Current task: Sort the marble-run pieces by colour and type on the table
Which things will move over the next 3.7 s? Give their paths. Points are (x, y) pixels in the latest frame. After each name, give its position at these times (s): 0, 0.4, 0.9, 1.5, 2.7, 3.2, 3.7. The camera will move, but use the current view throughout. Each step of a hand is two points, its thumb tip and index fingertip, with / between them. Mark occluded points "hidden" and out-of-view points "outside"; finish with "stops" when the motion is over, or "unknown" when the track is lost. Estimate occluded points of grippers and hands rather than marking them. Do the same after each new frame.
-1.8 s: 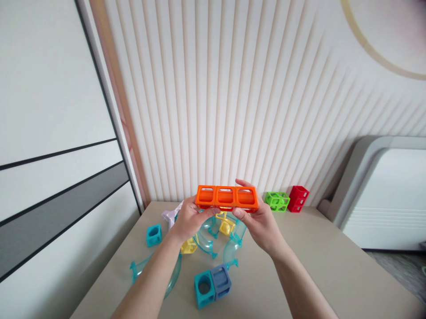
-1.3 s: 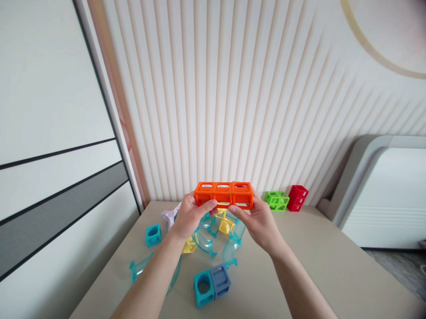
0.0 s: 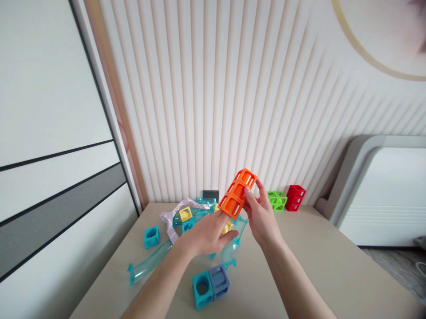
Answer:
orange three-cube column: (238, 193) (236, 193) (233, 192) (235, 193) (223, 202) (224, 202) (220, 192)
left hand: (235, 233)/(237, 217) (232, 223)/(234, 214) (228, 214)/(230, 214) (229, 216)/(230, 219) (216, 196)/(216, 188) (221, 205)/(221, 188) (219, 200)/(213, 186)
right hand: (248, 187)/(251, 177) (247, 187)/(249, 180) (247, 187)/(249, 184) (248, 188)/(248, 184) (228, 207)/(226, 181) (231, 201)/(224, 188) (220, 210)/(226, 188)

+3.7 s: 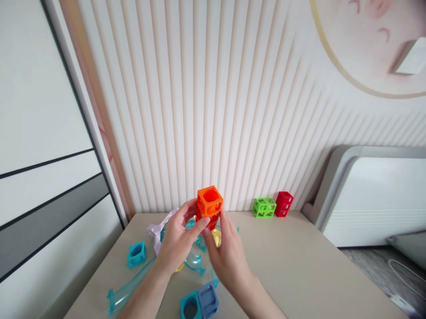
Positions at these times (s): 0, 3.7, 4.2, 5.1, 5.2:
orange three-cube column: (209, 206) (296, 221) stops
teal cube block: (190, 307) (190, 307) (190, 307) (198, 300) (198, 305)
left hand: (207, 217)/(202, 201) outside (179, 272)/(185, 263) (201, 313)/(209, 289) (198, 312)/(209, 286)
right hand: (208, 227)/(215, 203) (288, 231)/(300, 227) (232, 241)/(229, 233) (205, 316)/(198, 283) (206, 314)/(198, 283)

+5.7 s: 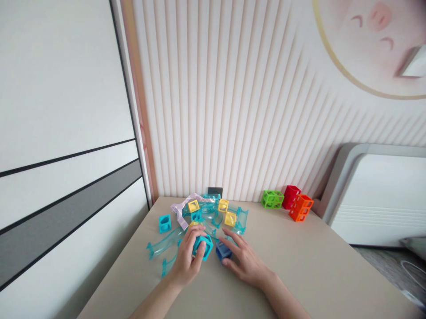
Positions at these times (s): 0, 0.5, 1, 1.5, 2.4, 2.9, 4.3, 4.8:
teal cube block: (203, 247) (208, 241) (221, 230) (222, 231) (223, 230) (222, 237) (219, 241) (216, 242)
teal cube block: (165, 223) (165, 223) (165, 222) (165, 212) (209, 246) (211, 248) (210, 239) hidden
left hand: (202, 242)/(206, 238) (189, 235)/(193, 221) (165, 225)/(165, 218) (166, 211)/(159, 205) (209, 242)/(209, 230) (212, 248)/(212, 232) (206, 246)/(210, 227) (208, 250)/(209, 231)
right hand: (225, 262)/(219, 240) (207, 253)/(207, 236) (221, 240)/(229, 220) (221, 240)/(227, 221) (226, 235)/(226, 218) (228, 234)/(223, 225) (218, 251)/(218, 228) (220, 249)/(217, 230)

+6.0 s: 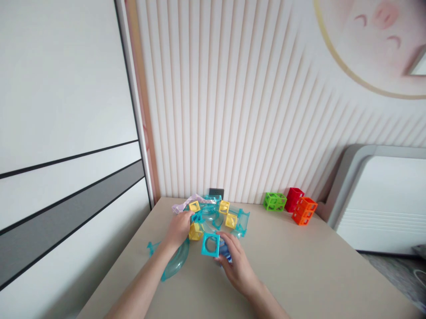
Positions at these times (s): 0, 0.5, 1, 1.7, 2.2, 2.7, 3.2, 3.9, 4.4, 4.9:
teal cube block: (211, 245) (207, 249) (206, 248) (206, 248) (206, 247) (207, 248) (207, 247) (214, 239) (233, 221) (241, 218)
teal cube block: hidden hidden hidden hidden hidden hidden hidden hidden (225, 232) (234, 229)
teal cube block: (197, 217) (196, 217) (196, 218) (193, 221) (193, 222) (193, 221) (193, 219) (191, 212) (202, 228) (215, 244)
left hand: (189, 217)/(195, 217) (189, 225)/(195, 221) (191, 225)/(196, 223) (189, 227)/(195, 224) (196, 227)/(196, 224) (198, 226)/(192, 226) (197, 223)/(191, 225) (194, 216)/(190, 211) (195, 227)/(206, 221) (219, 253)/(213, 219)
right hand: (218, 255)/(217, 235) (216, 257)/(214, 238) (214, 257)/(213, 238) (214, 258)/(212, 238) (214, 257)/(212, 238) (214, 257)/(213, 238) (214, 258)/(213, 237) (218, 253)/(220, 234) (233, 233)/(231, 225) (244, 225)/(237, 224)

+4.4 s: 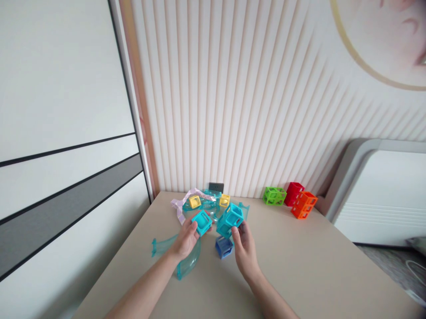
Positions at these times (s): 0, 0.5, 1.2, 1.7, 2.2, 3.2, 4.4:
teal cube block: (234, 215) (242, 212) (229, 216) (215, 203) (217, 203) (217, 205) (227, 217)
teal cube block: (225, 226) (235, 222) (224, 233) (215, 219) (218, 219) (219, 221) (223, 233)
teal cube block: (202, 222) (217, 238) (219, 248) (215, 236) (219, 235) (219, 237) (220, 250)
left hand: (195, 221)/(206, 215) (219, 246)/(213, 213) (224, 250)/(224, 228) (213, 226)/(219, 220) (210, 222)/(214, 219) (210, 224)/(211, 222) (217, 236)/(220, 215)
right hand: (233, 227)/(231, 219) (245, 218)/(237, 218) (234, 226)/(228, 221) (224, 233)/(223, 219) (227, 229)/(223, 225) (226, 230)/(221, 228) (231, 226)/(227, 221)

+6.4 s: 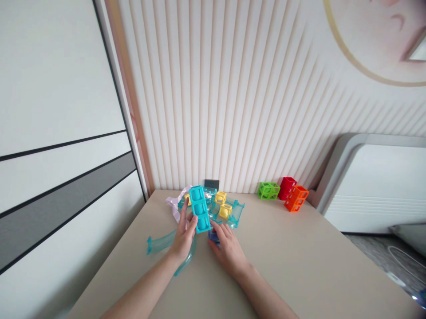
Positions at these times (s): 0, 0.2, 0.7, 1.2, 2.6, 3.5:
teal cube block: (197, 195) (202, 195) (219, 211) (306, 201) (319, 208) (314, 204)
teal cube block: (200, 210) (203, 210) (219, 223) (300, 206) (314, 216) (308, 211)
teal cube block: (203, 224) (205, 225) (220, 231) (296, 210) (310, 222) (301, 217)
left hand: (196, 215)/(187, 199) (200, 217)/(194, 201) (215, 234)/(212, 214) (191, 226)/(199, 224) (192, 228)/(201, 226) (192, 225)/(197, 220)
right hand: (212, 240)/(208, 222) (213, 237)/(210, 224) (214, 233)/(219, 221) (295, 212)/(301, 210) (304, 224)/(328, 222) (224, 221)/(219, 219)

